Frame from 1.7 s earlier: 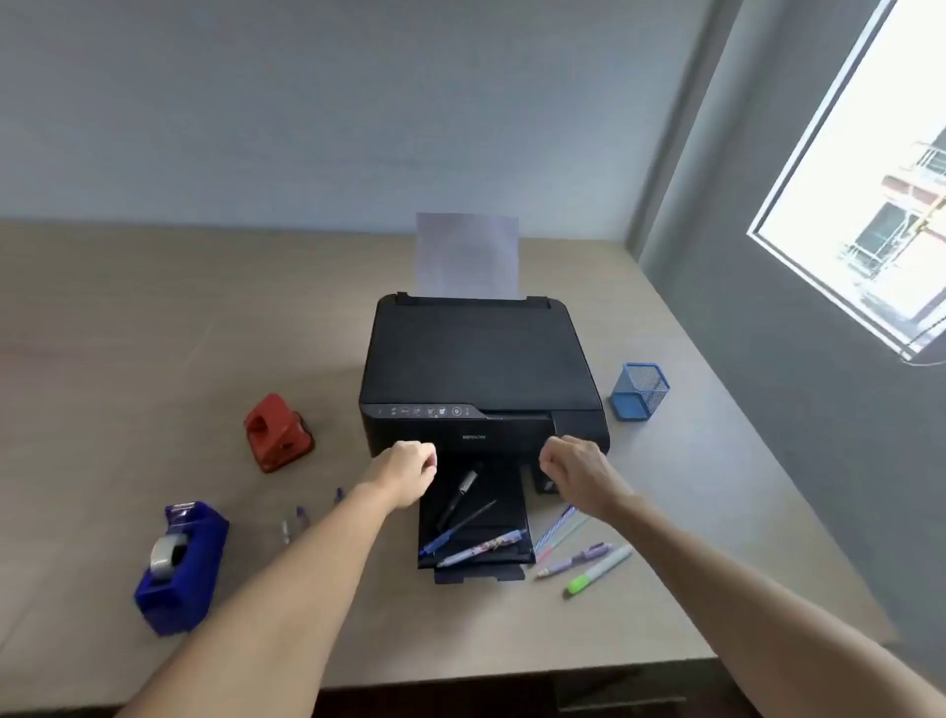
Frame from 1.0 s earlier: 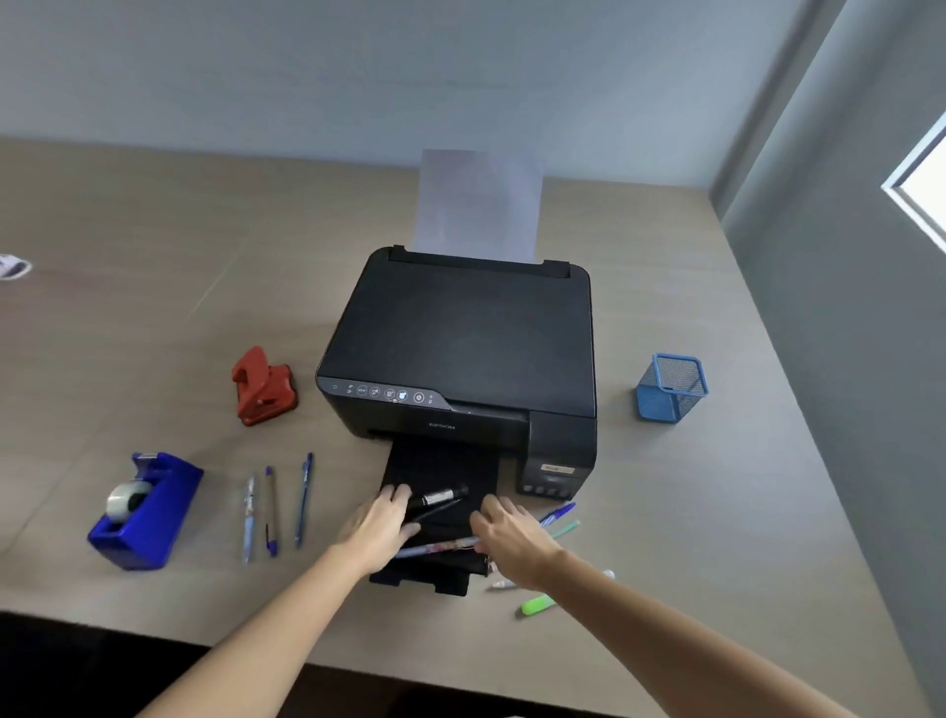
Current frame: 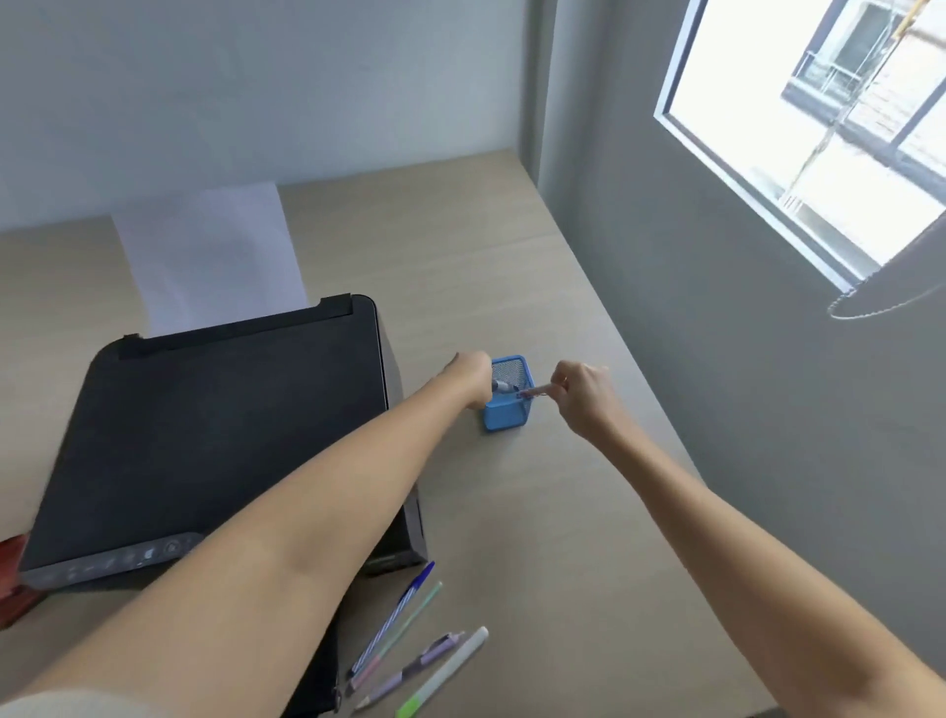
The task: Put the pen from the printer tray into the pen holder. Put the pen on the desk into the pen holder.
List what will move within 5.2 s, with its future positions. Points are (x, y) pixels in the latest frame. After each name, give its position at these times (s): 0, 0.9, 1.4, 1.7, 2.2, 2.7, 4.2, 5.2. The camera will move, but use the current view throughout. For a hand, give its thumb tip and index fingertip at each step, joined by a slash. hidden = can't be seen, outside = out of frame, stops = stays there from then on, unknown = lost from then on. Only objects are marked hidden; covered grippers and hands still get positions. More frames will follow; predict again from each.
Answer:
blue and purple pen bunch: (402, 644) (406, 633) (405, 623) (395, 601) (406, 599) (325, 596) (497, 379) hidden
white highlighter with green cap: (443, 672) (443, 672) (479, 699) (486, 677) (520, 655) (428, 637) (539, 360) hidden
thin green and pink pen: (399, 634) (414, 617) (418, 614) (408, 619) (415, 612) (412, 674) (543, 355) hidden
left hand: (482, 391)/(484, 393) (396, 668)/(398, 657) (401, 655)/(400, 646) (358, 640)/(369, 609) (367, 641)/(375, 617) (301, 629)/(306, 651) (476, 371)/(478, 368) (225, 440)/(234, 424)
right hand: (552, 385)/(558, 392) (493, 670)/(473, 653) (505, 708)/(501, 669) (528, 695)/(508, 688) (544, 660)/(517, 647) (458, 631)/(442, 620) (516, 347)/(522, 353) (327, 330)/(314, 327)

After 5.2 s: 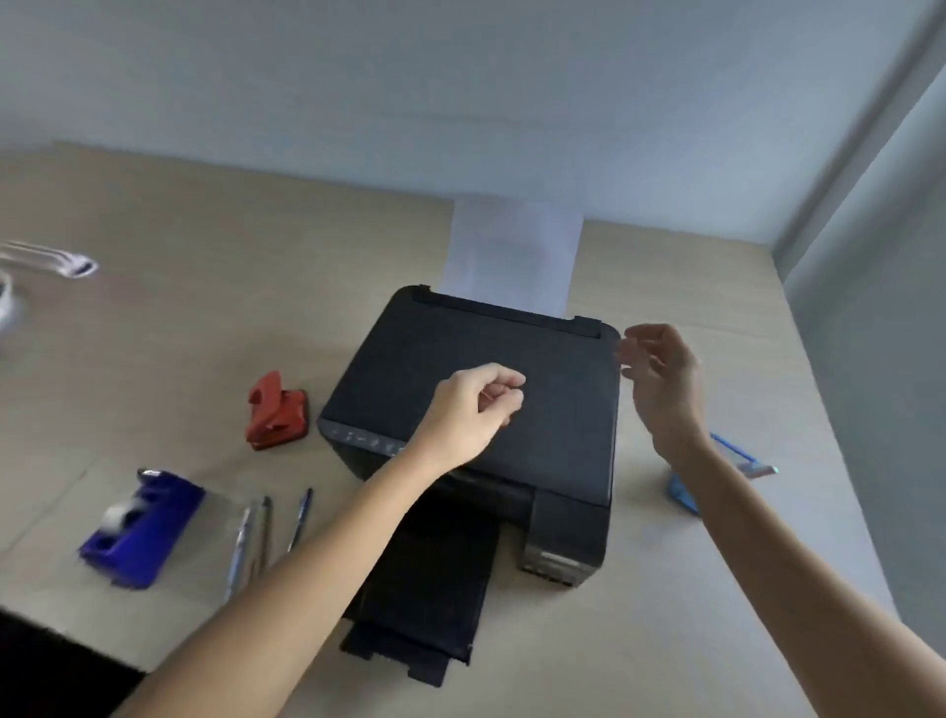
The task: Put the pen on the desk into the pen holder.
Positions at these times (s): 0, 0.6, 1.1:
light blue and gray pen bunch: (250, 548) (251, 541) (265, 521)
blue ballpoint pen: (299, 523) (299, 523) (316, 532)
left hand: (518, 396)/(523, 387) (231, 553)/(226, 554) (259, 539)/(251, 537)
right hand: (624, 346)/(621, 339) (299, 502)/(297, 510) (313, 531)/(330, 512)

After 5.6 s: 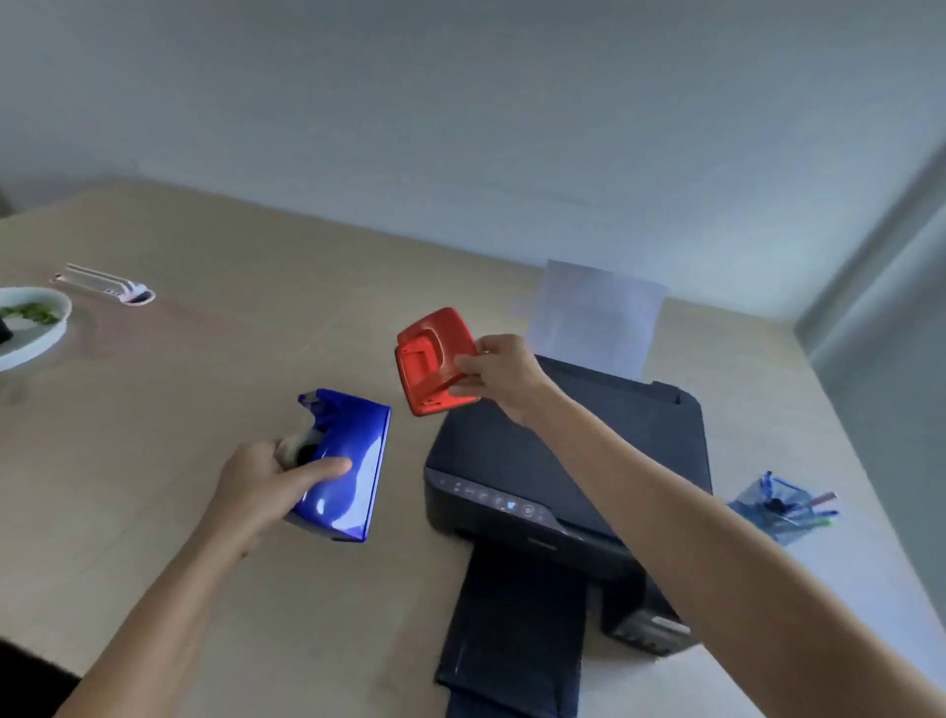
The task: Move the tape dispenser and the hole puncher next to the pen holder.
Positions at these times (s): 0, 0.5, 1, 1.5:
blue tape dispenser: (338, 463) outside (890, 614) (846, 572)
red hole puncher: (438, 361) outside (902, 589) (819, 536)
left hand: (351, 469)/(315, 484) (877, 615)/(846, 602) (822, 606)/(815, 606) (807, 584)/(774, 567)
right hand: (458, 371)/(464, 368) outside (938, 602)/(938, 601) (848, 549)/(849, 545)

